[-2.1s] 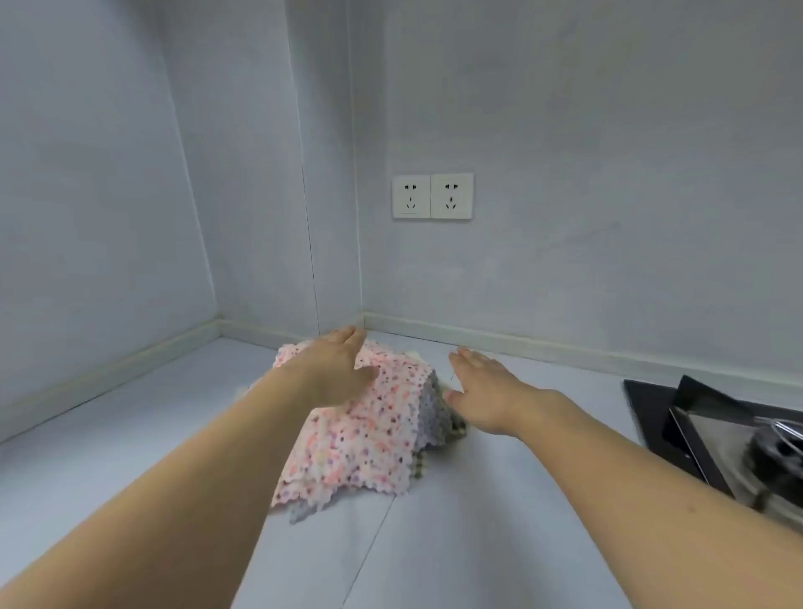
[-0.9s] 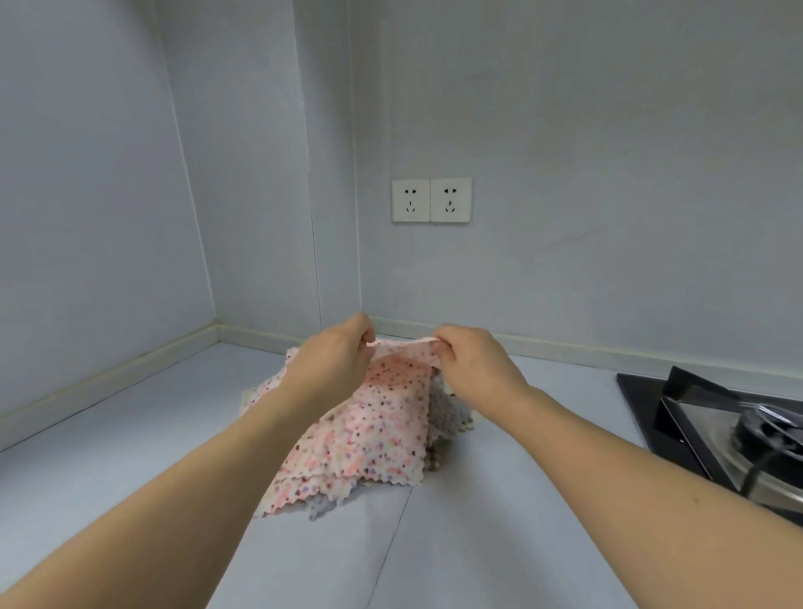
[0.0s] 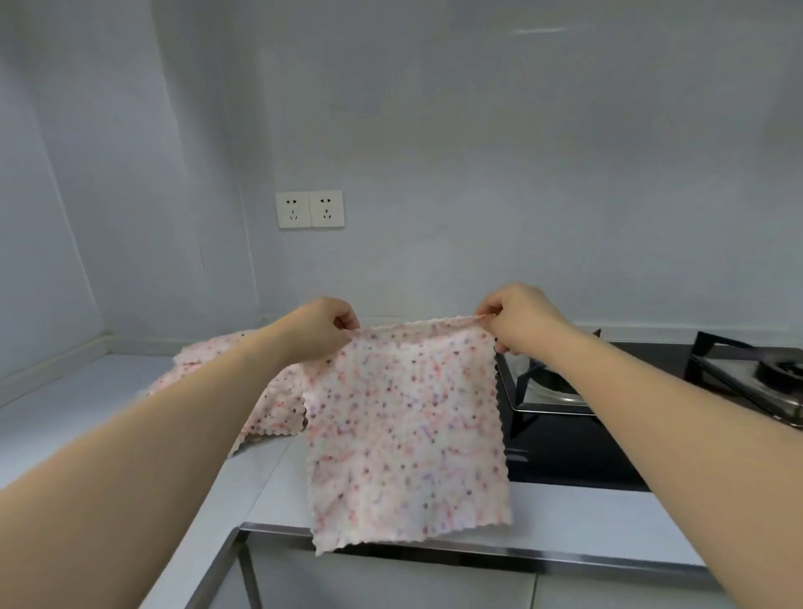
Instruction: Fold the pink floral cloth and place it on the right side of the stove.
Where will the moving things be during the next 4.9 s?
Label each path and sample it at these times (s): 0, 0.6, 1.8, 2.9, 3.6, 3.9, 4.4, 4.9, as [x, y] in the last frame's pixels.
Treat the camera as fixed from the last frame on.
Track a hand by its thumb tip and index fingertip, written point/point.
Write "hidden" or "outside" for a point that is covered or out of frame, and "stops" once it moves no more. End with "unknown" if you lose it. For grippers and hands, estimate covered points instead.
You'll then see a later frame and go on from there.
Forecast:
pink floral cloth: [406, 433] [416, 467] [392, 484] [398, 447] [398, 441] [390, 470] [377, 469] [384, 466]
left hand: [350, 330]/[354, 332] [355, 451]/[356, 454] [337, 526]/[330, 530] [310, 406]/[304, 419] [301, 389]/[306, 403] [311, 419]/[315, 424] [316, 441]/[319, 437] [317, 447]/[318, 453]
right hand: [489, 315]/[475, 319] [490, 433]/[479, 434] [429, 528]/[449, 479] [475, 407]/[479, 407] [492, 383]/[487, 383] [478, 423]/[471, 411] [388, 443]/[410, 429] [396, 440]/[416, 415]

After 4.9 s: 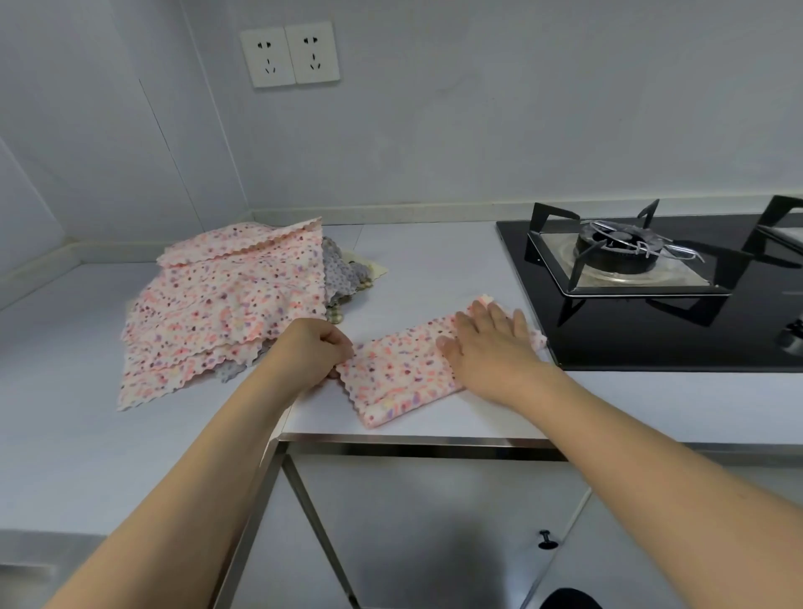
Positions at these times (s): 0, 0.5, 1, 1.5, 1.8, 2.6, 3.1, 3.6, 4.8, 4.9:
pink floral cloth: [427, 363] [421, 357] [430, 353] [437, 372] [433, 377] [472, 344] [467, 342] [466, 344] [512, 168] [537, 123]
left hand: [347, 348]/[350, 354] [348, 342]/[340, 354] [346, 353]/[349, 352] [321, 396]/[365, 388] [360, 374]/[355, 376] [436, 301]/[430, 300] [431, 319]/[442, 312] [435, 349]/[432, 319] [470, 151]/[476, 160] [489, 107]/[495, 115]
right hand: [440, 334]/[457, 305] [393, 370]/[426, 326] [369, 416]/[410, 344] [405, 448]/[417, 439] [442, 389]/[461, 415] [510, 320]/[512, 324] [475, 338]/[485, 331] [460, 374]/[482, 332] [542, 152]/[530, 152] [570, 104]/[552, 108]

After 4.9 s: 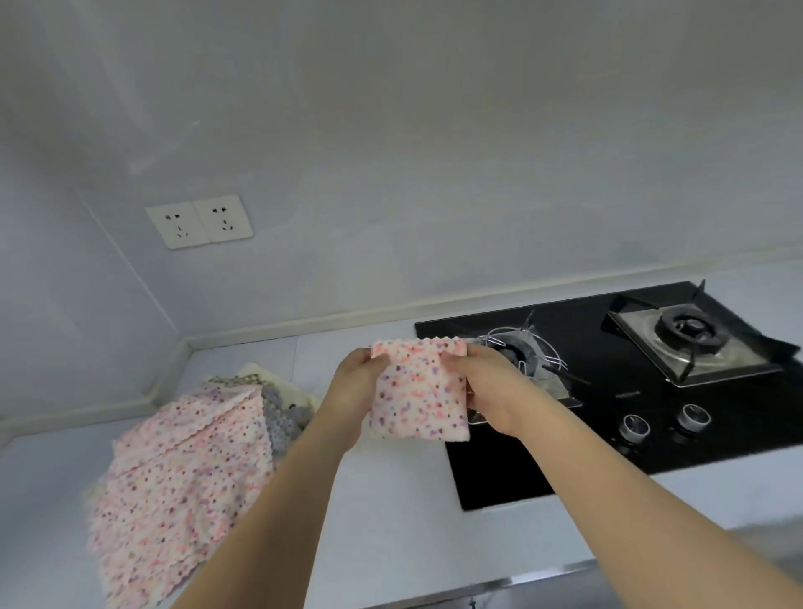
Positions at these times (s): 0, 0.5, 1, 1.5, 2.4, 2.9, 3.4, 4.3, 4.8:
pink floral cloth: [419, 389] [582, 348] [742, 320] outside [740, 289] [733, 285] stops
left hand: [385, 356]/[391, 356] [549, 307]/[553, 314] [710, 285]/[711, 293] outside/[802, 265] [720, 272]/[717, 274] [717, 265]/[712, 268] [781, 264]/[756, 256] [631, 279]/[601, 264] [466, 313]/[445, 297]
right hand: [443, 359]/[432, 357] [620, 319]/[605, 318] [784, 291]/[765, 294] outside [759, 271]/[752, 268] [758, 270]/[747, 266] outside [703, 273]/[678, 249] [532, 298]/[517, 277]

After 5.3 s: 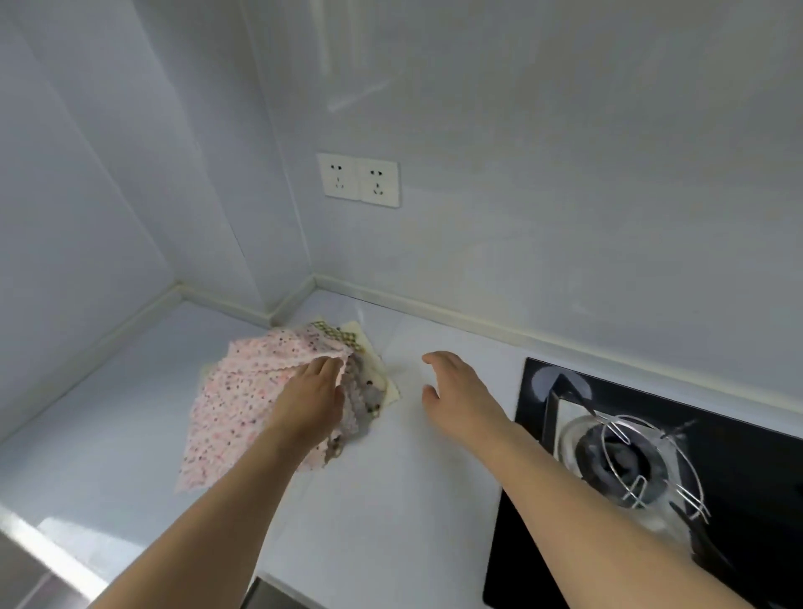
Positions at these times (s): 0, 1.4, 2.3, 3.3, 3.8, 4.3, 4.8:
pink floral cloth: [251, 402] [270, 422] [368, 480] [391, 522] [395, 498] [381, 493] [385, 494]
left hand: [339, 382]/[339, 358] [220, 389]/[234, 384] [297, 434]/[306, 439] [337, 513]/[326, 529] [351, 474]/[341, 479] [346, 479]/[351, 464] [347, 478]/[339, 477]
right hand: [430, 379]/[425, 349] [326, 404]/[323, 403] [445, 455]/[431, 445] [436, 549]/[438, 542] [463, 507]/[457, 520] [401, 514]/[412, 492] [383, 520]/[417, 483]

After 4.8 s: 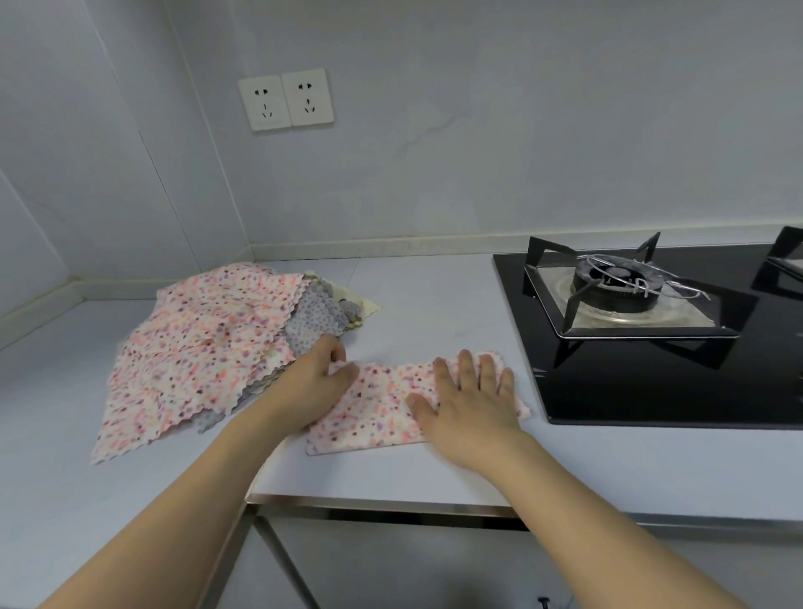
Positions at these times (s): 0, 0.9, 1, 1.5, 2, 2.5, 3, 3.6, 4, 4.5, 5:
pink floral cloth: [401, 404] [393, 398] [391, 399] [396, 397] [392, 398] [401, 406] [391, 433] [417, 408] [439, 403] [432, 399] [448, 379]
left hand: [356, 361]/[345, 364] [315, 368]/[329, 384] [322, 376]/[325, 389] [337, 383]/[324, 391] [336, 379]/[319, 385] [314, 400]/[331, 408] [292, 505]/[338, 448] [399, 366]/[401, 372] [419, 365]/[400, 369] [398, 361]/[393, 359] [401, 319]/[411, 344]
right hand: [414, 391]/[439, 351] [377, 403]/[410, 359] [376, 403]/[409, 359] [382, 397]/[409, 358] [368, 401]/[402, 353] [352, 499]/[381, 400] [365, 499]/[376, 510] [464, 378]/[477, 405] [477, 384]/[486, 375] [467, 373]/[468, 370] [505, 312]/[491, 317]

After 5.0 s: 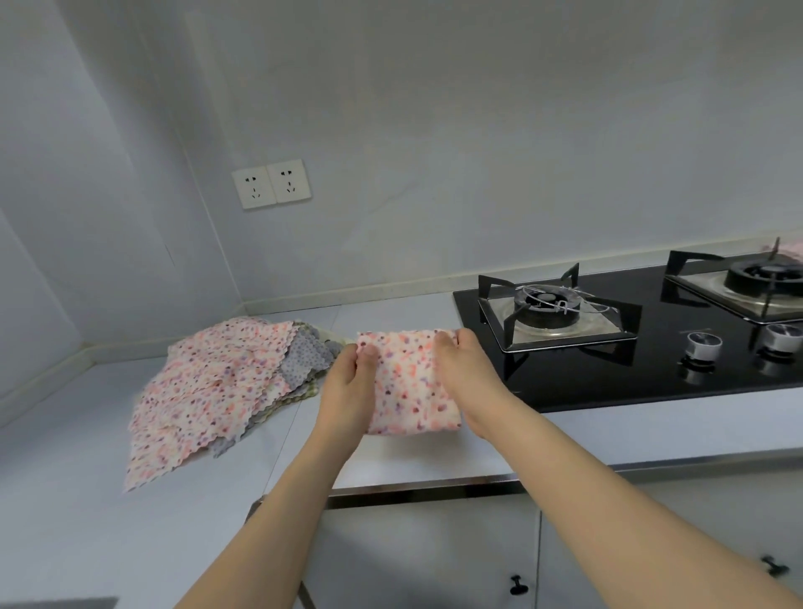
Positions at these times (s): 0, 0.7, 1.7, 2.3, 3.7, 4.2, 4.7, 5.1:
pink floral cloth: [408, 383] [389, 371] [437, 198] [632, 159] outside outside outside outside
left hand: [369, 341]/[379, 361] [360, 345]/[361, 363] [403, 170]/[403, 183] [591, 135]/[591, 145] outside [787, 232]/[794, 238] outside [773, 138]/[742, 135]
right hand: [442, 329]/[436, 335] [415, 334]/[415, 340] [478, 182]/[466, 191] [683, 163]/[657, 165] outside outside outside outside

